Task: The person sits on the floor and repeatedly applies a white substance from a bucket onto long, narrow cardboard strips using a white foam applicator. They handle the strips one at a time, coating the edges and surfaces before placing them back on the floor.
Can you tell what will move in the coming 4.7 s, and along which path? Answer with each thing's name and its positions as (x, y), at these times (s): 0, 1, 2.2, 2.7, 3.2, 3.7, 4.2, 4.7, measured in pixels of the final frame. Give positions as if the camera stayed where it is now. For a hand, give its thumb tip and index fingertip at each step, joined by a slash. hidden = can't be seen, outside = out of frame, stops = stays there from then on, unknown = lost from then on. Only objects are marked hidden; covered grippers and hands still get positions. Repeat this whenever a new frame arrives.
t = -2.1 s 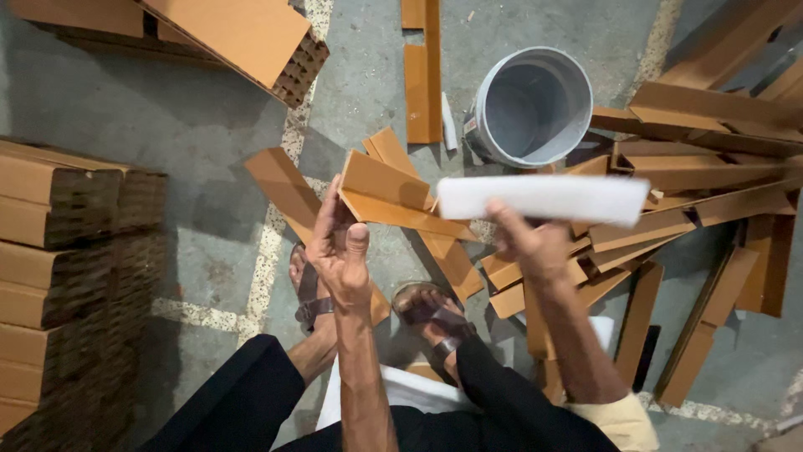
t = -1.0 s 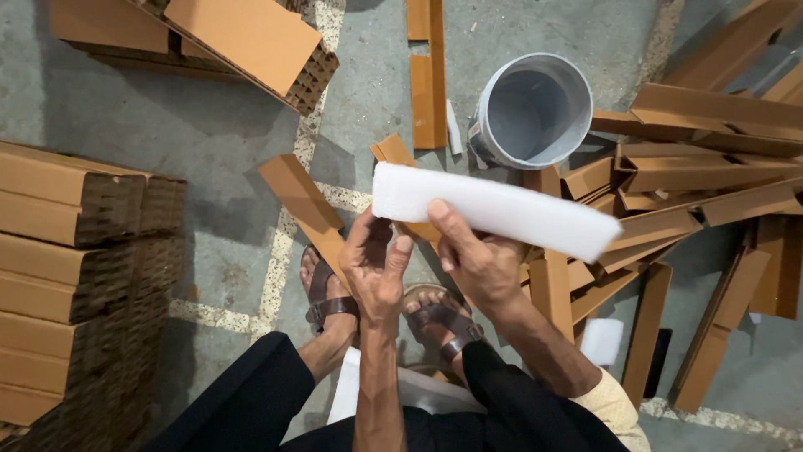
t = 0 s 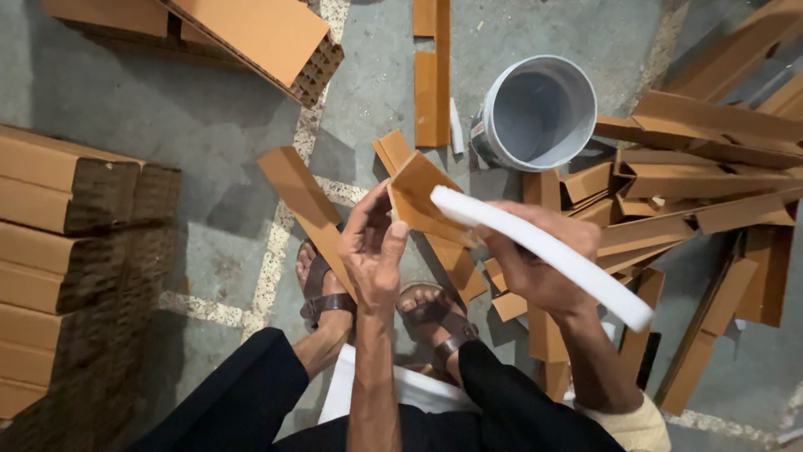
white foam applicator strip: (542, 246) (517, 240) (516, 248) (492, 224) (489, 170) (421, 132) (434, 146) (446, 159)
notched brown cardboard angle strip: (437, 207) (441, 217) (442, 209) (421, 191) (436, 202) stops
left hand: (402, 224)/(386, 187) (406, 237)/(395, 193) (415, 226)/(402, 197) (431, 215)/(436, 201) (420, 219)/(444, 215) (422, 232)/(435, 226) stops
right hand: (488, 228)/(494, 202) (479, 204)/(480, 185) (484, 229)/(484, 217) (465, 221)/(463, 205) (464, 175)/(464, 161) (429, 136)/(417, 128) (437, 160)/(422, 154) (453, 179)/(434, 163)

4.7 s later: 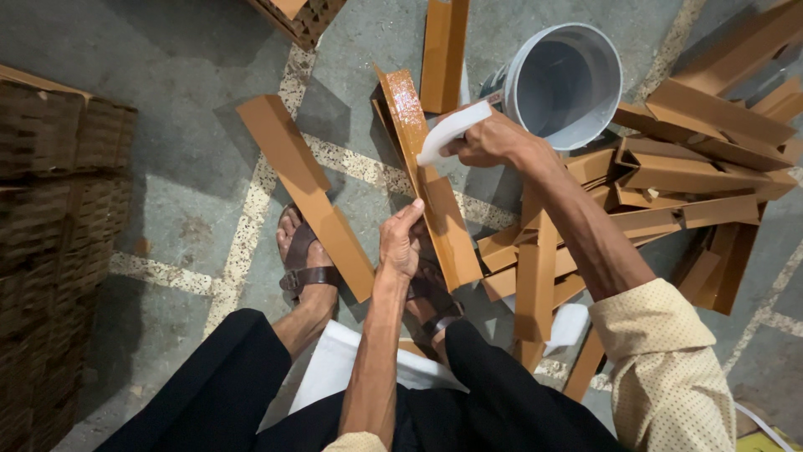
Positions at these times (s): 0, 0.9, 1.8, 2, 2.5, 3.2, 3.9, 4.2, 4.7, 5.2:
white foam applicator strip: (450, 128) (462, 202) (453, 190) (456, 167) (456, 168) (505, 205) (446, 160) (455, 181) (466, 203) (504, 234)
notched brown cardboard angle strip: (429, 176) (426, 172) (427, 170) (428, 171) (428, 170) (423, 161) (424, 155) (421, 155) (421, 142) (421, 134)
left hand: (416, 205)/(430, 204) (419, 203)/(429, 203) (419, 201)/(434, 203) (423, 200)/(437, 205) (424, 200)/(437, 204) (408, 190)/(423, 189) (418, 201)/(432, 206) (413, 198)/(429, 197) stops
right hand: (455, 151)/(436, 130) (463, 202)/(442, 174) (452, 195)/(455, 168) (459, 174)/(461, 162) (449, 182)/(452, 175) (490, 206)/(468, 197) (452, 175)/(437, 152) (467, 203)/(446, 191) (466, 209)/(452, 175) (491, 242)/(468, 225)

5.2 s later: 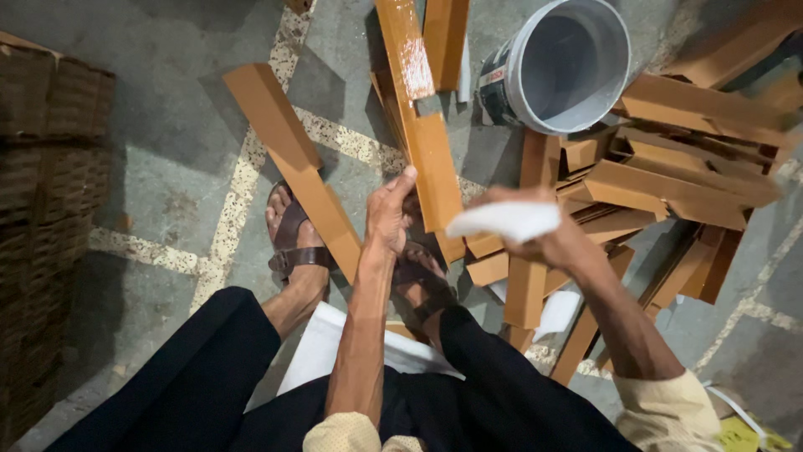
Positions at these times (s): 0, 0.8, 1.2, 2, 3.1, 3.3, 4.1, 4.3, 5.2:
white foam applicator strip: (504, 220) (481, 145) (447, 121) (470, 177) (467, 214) (532, 186) (563, 214) (566, 215) (616, 179)
notched brown cardboard angle strip: (419, 110) (407, 77) (405, 78) (407, 72) (407, 68) (409, 69) (437, 40) (488, 6) outside
left hand: (410, 173)/(424, 174) (395, 175)/(413, 171) (405, 176)/(411, 166) (407, 170)/(407, 160) (403, 168)/(403, 159) (405, 166)/(407, 156) (385, 155)/(381, 114) (410, 144)/(405, 93) (417, 132)/(376, 130)
right hand: (491, 228)/(467, 210) (466, 149)/(454, 123) (456, 142)/(441, 129) (464, 176)/(454, 154) (471, 227)/(448, 211) (497, 180)/(490, 168) (533, 213)/(527, 204) (536, 216)/(531, 209) (573, 170)/(582, 156)

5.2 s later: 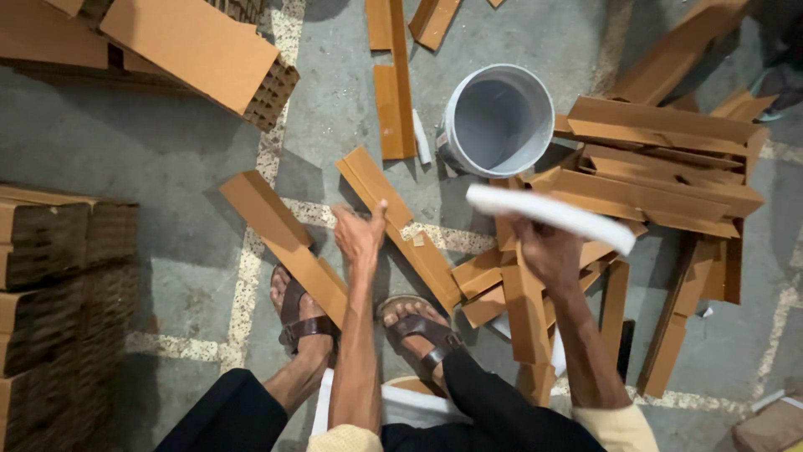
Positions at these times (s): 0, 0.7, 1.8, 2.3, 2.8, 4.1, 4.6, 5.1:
white foam applicator strip: (552, 213) (480, 107) (557, 145) (549, 140) (521, 148) (458, 207) (553, 191) (491, 215)
notched brown cardboard angle strip: (401, 231) (325, 224) (330, 231) (344, 225) (346, 238) (320, 288) (319, 250) (315, 244)
left hand: (382, 204)/(348, 209) (306, 229)/(293, 205) (175, 272)/(197, 241) (198, 270)/(224, 234) (203, 282)/(236, 251) (184, 346)/(217, 319) (202, 310)/(218, 263) (178, 346)/(221, 230)
right hand: (512, 213)/(517, 200) (485, 123)/(495, 114) (542, 165)/(540, 173) (511, 165)/(522, 161) (485, 184)/(490, 173) (412, 238)/(413, 233) (496, 207)/(494, 210) (457, 223)/(469, 212)

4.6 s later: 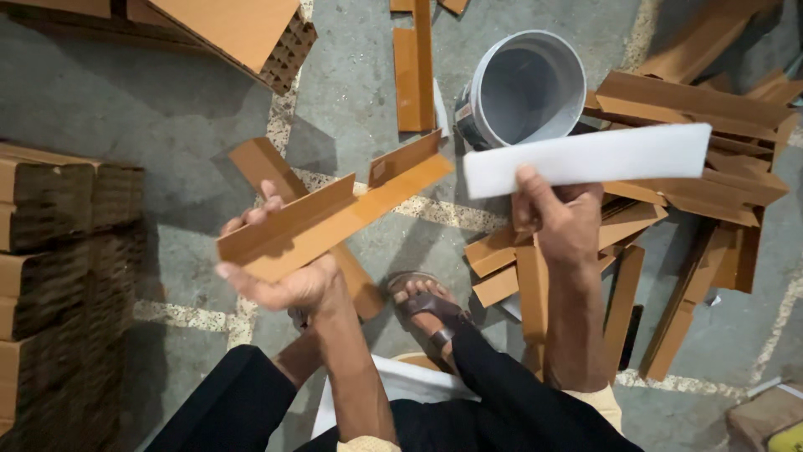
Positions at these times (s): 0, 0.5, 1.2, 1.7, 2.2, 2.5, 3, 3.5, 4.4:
white foam applicator strip: (586, 158) (512, 186) (510, 73) (555, 46) (585, 95) (648, 88) (572, 103) (675, 81) (562, 115)
notched brown cardboard angle strip: (339, 211) (336, 204) (395, 268) (419, 253) (449, 218) (472, 204) (475, 212) (478, 214) (455, 213)
left hand: (217, 268)/(232, 221) (194, 303)/(236, 186) (340, 301)/(378, 269) (404, 332)/(416, 291) (424, 327)/(422, 268) (441, 319)/(440, 283) (446, 338)/(446, 295) (445, 336)/(446, 299) (435, 332)/(433, 294)
right hand: (523, 174)/(520, 177) (475, 193)/(488, 182) (517, 85)/(514, 78) (528, 79)/(530, 75) (563, 115)/(555, 123) (583, 110)/(583, 103) (555, 92)/(567, 63) (614, 87)/(637, 59) (521, 141)/(520, 126)

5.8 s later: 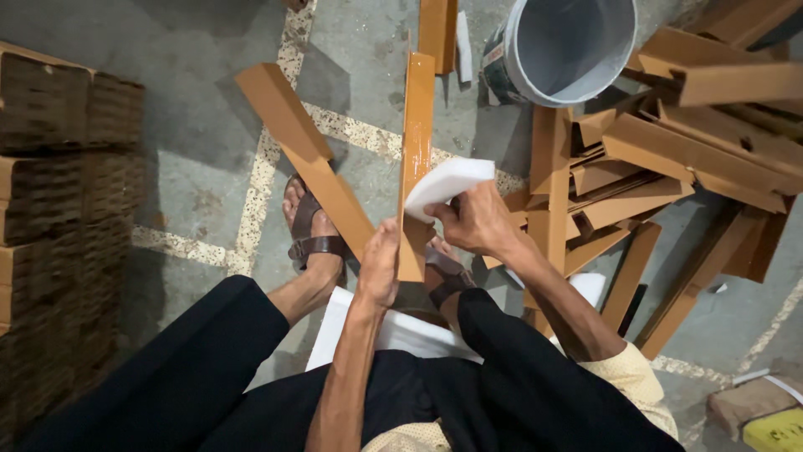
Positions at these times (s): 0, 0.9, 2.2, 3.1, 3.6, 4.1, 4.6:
white foam applicator strip: (445, 181) (419, 214) (445, 139) (464, 105) (469, 162) (418, 39) (504, 72)
notched brown cardboard angle strip: (415, 169) (373, 122) (394, 139) (395, 132) stops
left hand: (396, 224)/(416, 220) (361, 205)/(388, 190) (391, 203)/(409, 200) (399, 204)/(408, 195) stops
right hand: (433, 207)/(426, 194) (412, 236)/(394, 220) (430, 147)/(423, 133) (445, 123)/(442, 115) (463, 190)/(454, 182) (407, 73)/(413, 55) (460, 102)/(473, 86)

